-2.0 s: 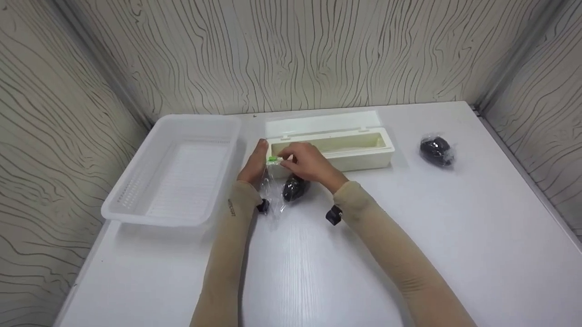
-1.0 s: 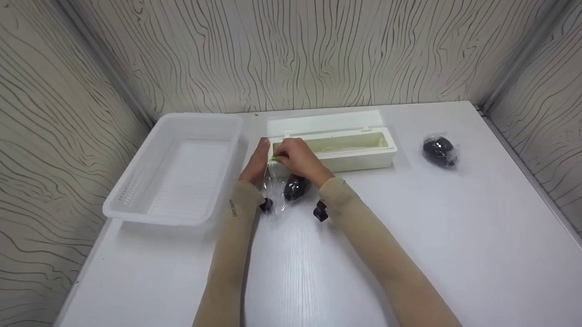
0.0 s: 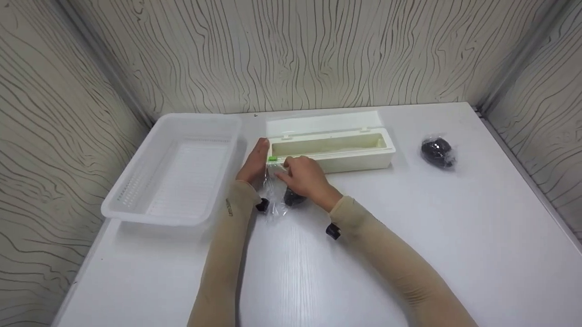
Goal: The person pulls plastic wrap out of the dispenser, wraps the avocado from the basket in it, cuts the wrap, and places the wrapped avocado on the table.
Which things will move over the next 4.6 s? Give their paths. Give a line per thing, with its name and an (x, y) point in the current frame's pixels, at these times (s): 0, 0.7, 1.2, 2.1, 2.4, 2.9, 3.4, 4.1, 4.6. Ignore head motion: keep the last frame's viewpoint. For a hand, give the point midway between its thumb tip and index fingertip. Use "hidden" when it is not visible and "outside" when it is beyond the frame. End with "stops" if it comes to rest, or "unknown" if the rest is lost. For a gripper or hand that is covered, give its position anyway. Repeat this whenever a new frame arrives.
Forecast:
dark avocado: (294, 194) (294, 194) (294, 194) (294, 194) (294, 194) (301, 196) (304, 199) (306, 187) (306, 184)
sheet of clear plastic wrap: (278, 192) (275, 191) (277, 188) (278, 191) (287, 195) (295, 191) (297, 198) (306, 182) (306, 179)
right hand: (288, 179) (283, 180) (288, 180) (279, 178) (282, 178) (290, 182) (296, 185) (308, 172) (317, 167)

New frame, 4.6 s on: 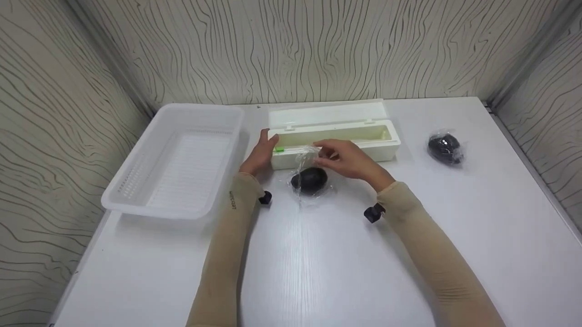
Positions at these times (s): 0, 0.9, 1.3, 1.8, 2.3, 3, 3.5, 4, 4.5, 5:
dark avocado: (309, 180) (310, 179) (310, 179) (308, 177) (309, 174) (313, 176) (317, 186) stops
sheet of clear plastic wrap: (309, 174) (310, 174) (310, 172) (314, 173) (315, 173) (313, 175) (316, 182) (317, 183) (320, 185) (323, 186)
left hand: (283, 139) (300, 184) (299, 181) (298, 172) (311, 184) (314, 183) (318, 196) (319, 196) stops
right hand: (321, 162) (331, 201) (342, 194) (347, 182) (343, 178) (323, 185) (328, 197) (328, 193) (332, 196) (334, 197)

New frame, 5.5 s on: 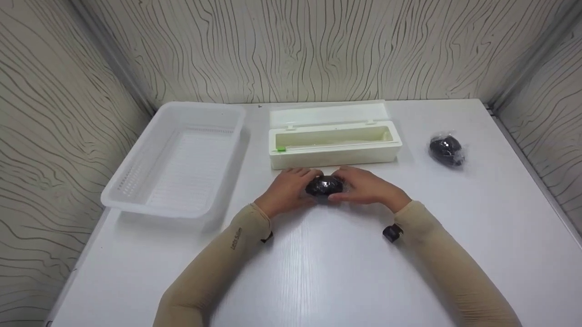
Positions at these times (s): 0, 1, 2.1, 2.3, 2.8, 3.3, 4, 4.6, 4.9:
left hand: (326, 195) (320, 190) (328, 194) (332, 193) (333, 193) (336, 192) (337, 190) stops
right hand: (337, 198) (335, 194) (352, 199) (354, 196) (343, 197) (340, 192) stops

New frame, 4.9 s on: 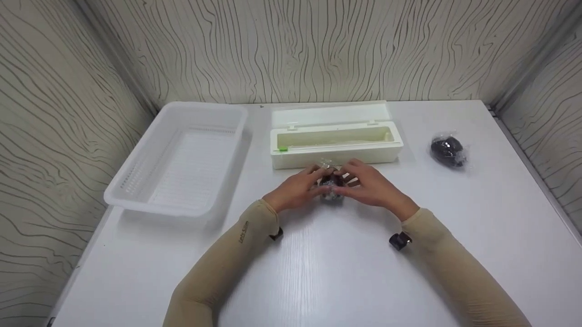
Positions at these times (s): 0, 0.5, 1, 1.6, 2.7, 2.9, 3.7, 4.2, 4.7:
right hand: (340, 192) (343, 191) (344, 188) (345, 188) (368, 177) (369, 176) (359, 204) (354, 217) (349, 210)

